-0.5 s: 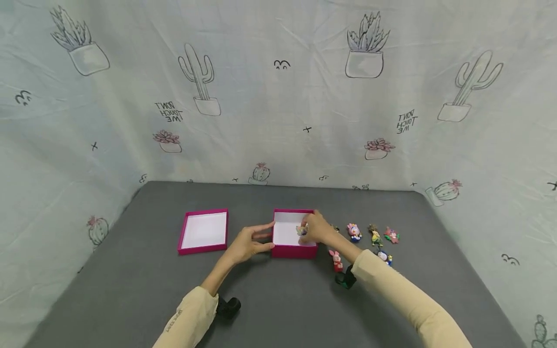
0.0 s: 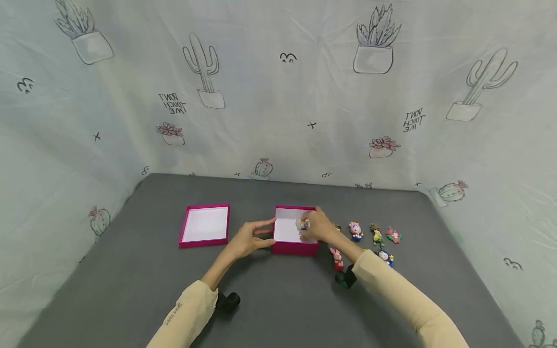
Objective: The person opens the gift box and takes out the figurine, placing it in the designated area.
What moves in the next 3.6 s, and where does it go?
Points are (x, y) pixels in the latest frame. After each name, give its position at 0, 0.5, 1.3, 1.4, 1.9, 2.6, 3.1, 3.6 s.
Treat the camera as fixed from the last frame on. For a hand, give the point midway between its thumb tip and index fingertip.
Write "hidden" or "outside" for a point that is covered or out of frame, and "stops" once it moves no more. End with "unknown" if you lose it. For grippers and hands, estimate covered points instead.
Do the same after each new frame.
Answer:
small cream and purple figurine: (302, 225) (302, 225) (309, 204) (311, 203) (312, 206) (328, 212) (372, 241) (395, 246)
right hand: (299, 234) (298, 231) (305, 210) (305, 208) (308, 209) (324, 215) (370, 248) (393, 253)

